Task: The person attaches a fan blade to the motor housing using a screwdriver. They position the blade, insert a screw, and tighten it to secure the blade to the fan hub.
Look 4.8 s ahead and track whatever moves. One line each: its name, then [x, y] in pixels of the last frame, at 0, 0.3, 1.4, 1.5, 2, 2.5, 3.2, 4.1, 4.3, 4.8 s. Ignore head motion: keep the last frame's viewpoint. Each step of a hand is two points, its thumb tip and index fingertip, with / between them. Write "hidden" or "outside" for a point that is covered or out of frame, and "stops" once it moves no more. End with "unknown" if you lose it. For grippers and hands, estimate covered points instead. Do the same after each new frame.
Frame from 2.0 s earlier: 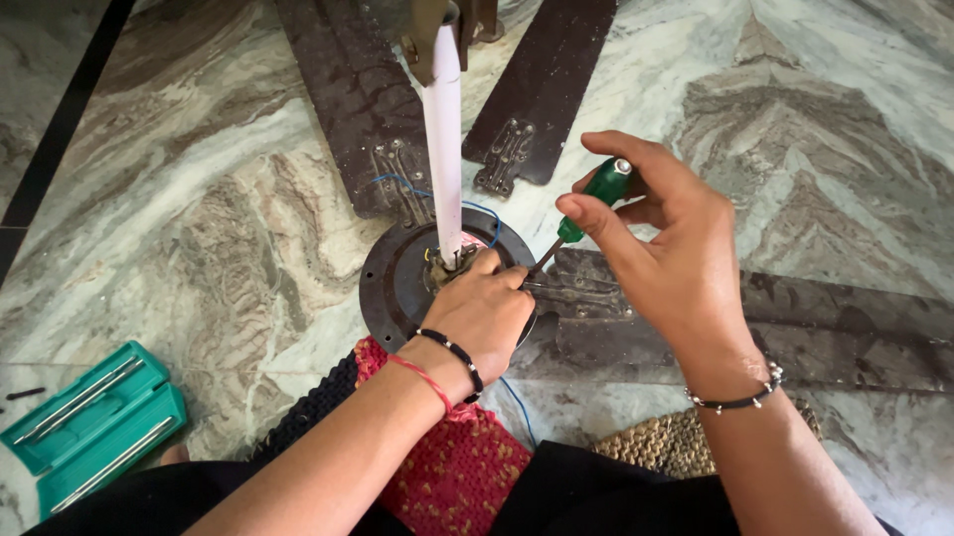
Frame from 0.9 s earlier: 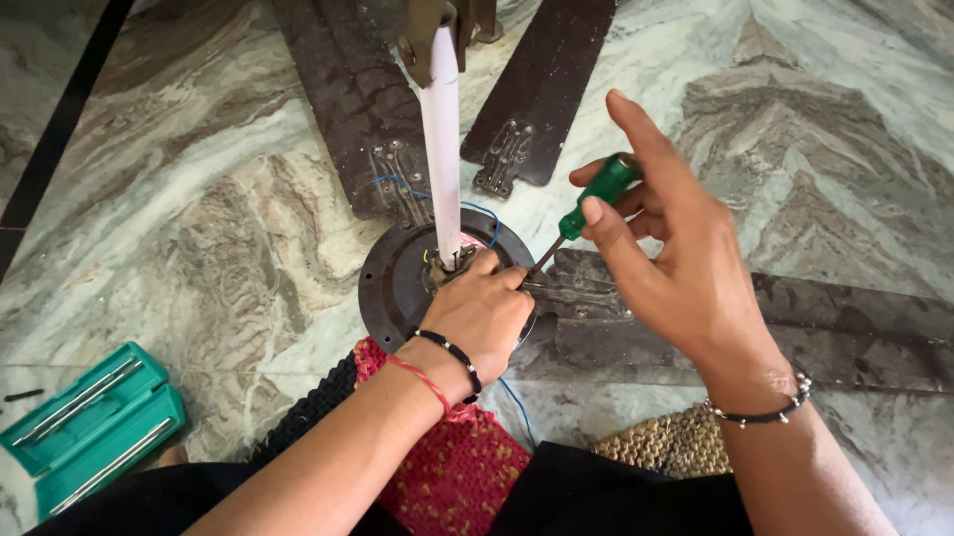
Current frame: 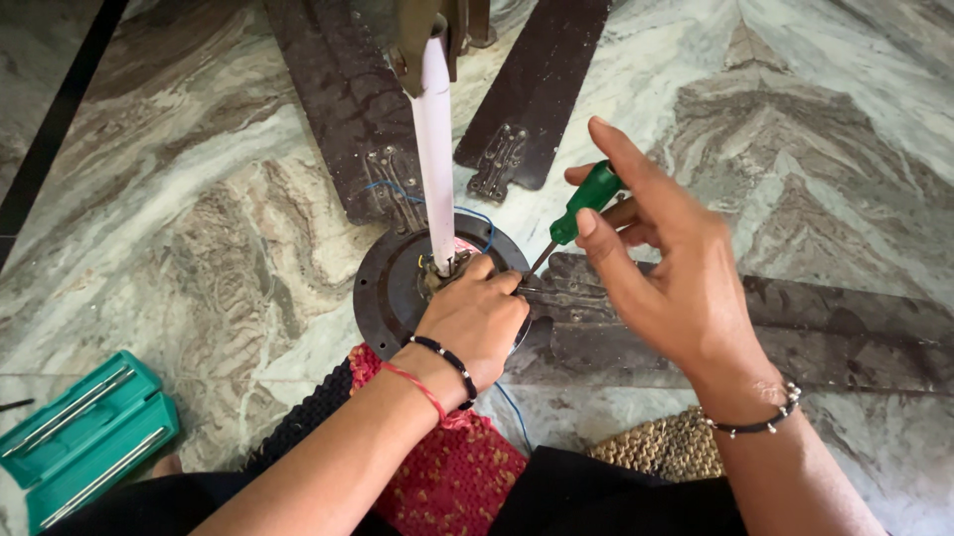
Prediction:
right hand: [582, 214]/[601, 121] [587, 206]/[603, 123] [582, 210]/[608, 133] [585, 209]/[611, 133] [580, 205]/[616, 148] [579, 204]/[613, 146] [575, 207]/[606, 145] [585, 201]/[610, 124] [594, 212]/[592, 135] [572, 210]/[601, 140]

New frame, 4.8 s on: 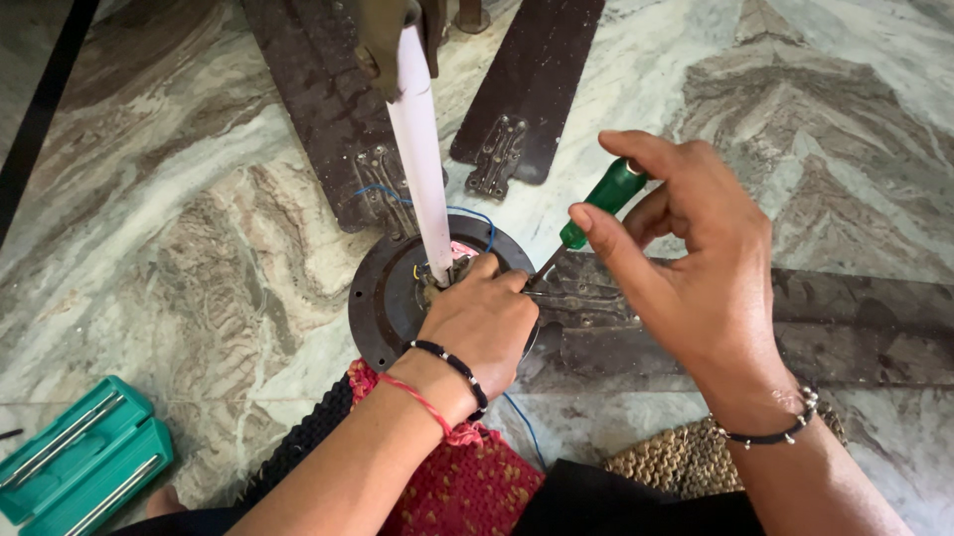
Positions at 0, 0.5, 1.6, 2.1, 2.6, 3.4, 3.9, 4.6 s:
right hand: [580, 215]/[610, 138] [616, 199]/[624, 121] [573, 226]/[598, 153] [595, 217]/[605, 145] [583, 218]/[601, 159] [594, 209]/[594, 153] [598, 198]/[593, 133] [599, 206]/[610, 149]

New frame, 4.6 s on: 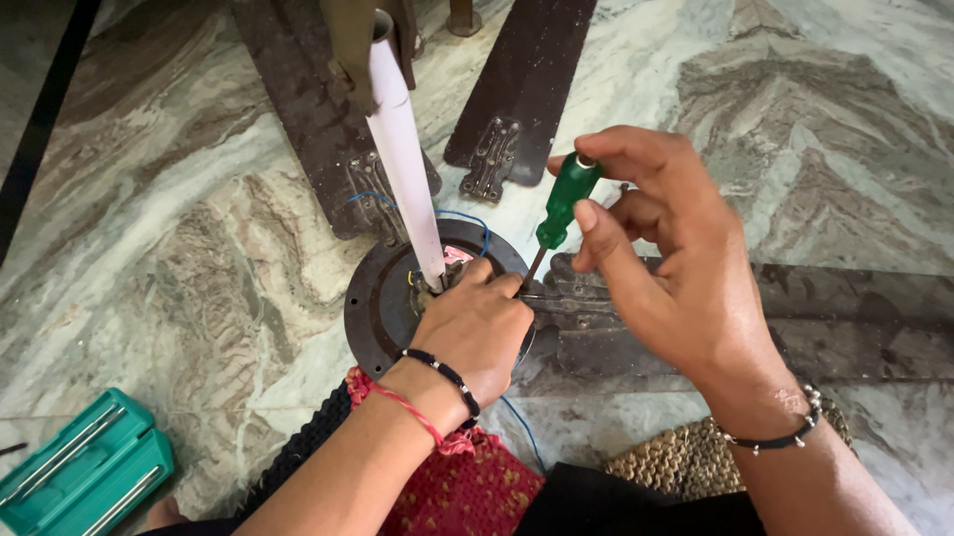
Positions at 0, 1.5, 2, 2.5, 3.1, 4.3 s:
right hand: [585, 206]/[594, 148] [581, 207]/[616, 160] [593, 206]/[591, 149] [600, 201]/[621, 143] [598, 196]/[599, 151] [604, 184]/[606, 130]

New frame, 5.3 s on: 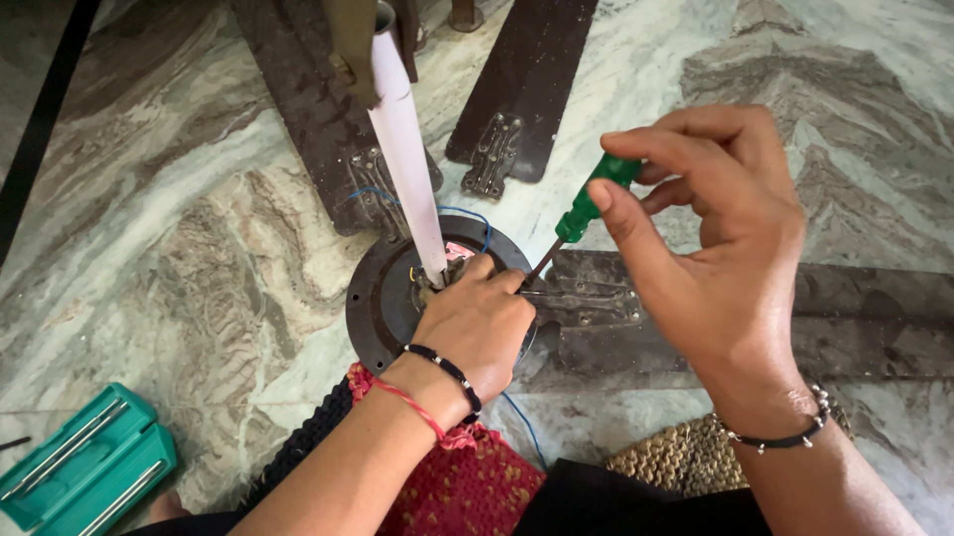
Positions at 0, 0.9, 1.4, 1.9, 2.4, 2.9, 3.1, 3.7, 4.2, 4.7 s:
right hand: [593, 188]/[612, 140] [602, 192]/[627, 144] [571, 211]/[617, 157] [567, 210]/[575, 153] [578, 213]/[610, 149] [592, 216]/[586, 129] [588, 217]/[589, 131] [566, 227]/[580, 153] [584, 225]/[585, 143] [559, 229]/[572, 161]

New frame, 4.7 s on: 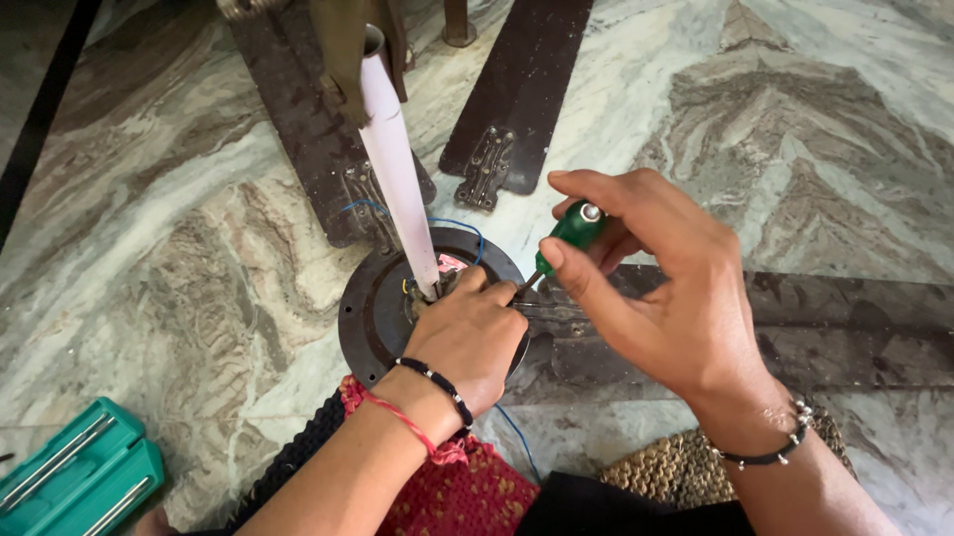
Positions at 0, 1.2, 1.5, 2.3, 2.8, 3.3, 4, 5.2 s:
green-handled screwdriver: [555, 253] [587, 260] [585, 276] [561, 297] [564, 257] stops
left hand: [490, 347]/[501, 346] [497, 379]/[503, 306] [494, 359]/[504, 294] [498, 339]/[501, 313] [506, 345]/[508, 315] [489, 360]/[496, 344] [496, 346]/[501, 332] [475, 360]/[484, 353]
right hand: [548, 245]/[560, 179] [562, 255]/[585, 204] [562, 279]/[574, 215] [562, 288]/[549, 213] [567, 255]/[552, 176] [572, 262]/[581, 163] [572, 258]/[589, 167] [567, 252]/[579, 171]

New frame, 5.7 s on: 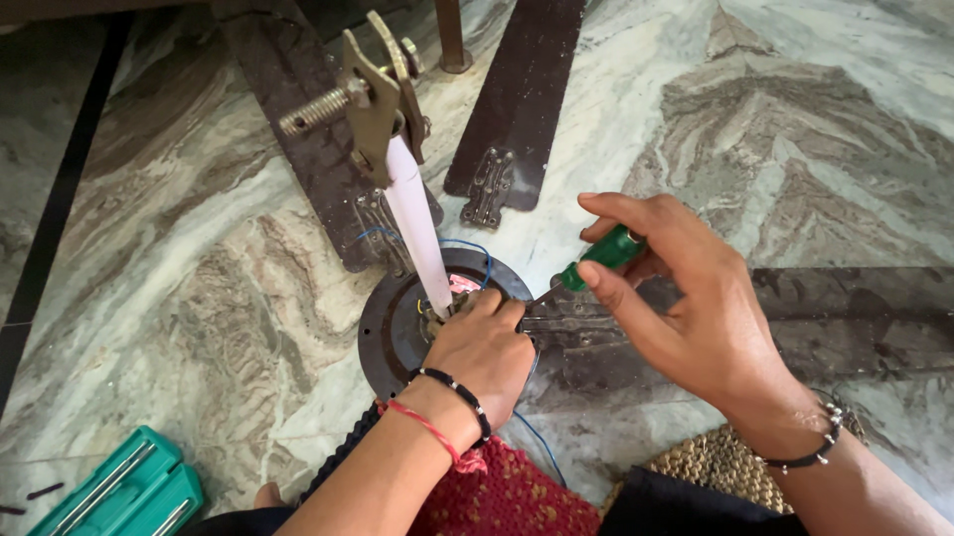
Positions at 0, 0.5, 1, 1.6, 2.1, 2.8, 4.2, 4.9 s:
right hand: [588, 273]/[589, 207] [594, 280]/[591, 210] [595, 271]/[594, 210] [596, 277]/[591, 187] [595, 271]/[595, 196] [603, 261]/[604, 187] [588, 270]/[588, 196] [592, 267]/[589, 197]

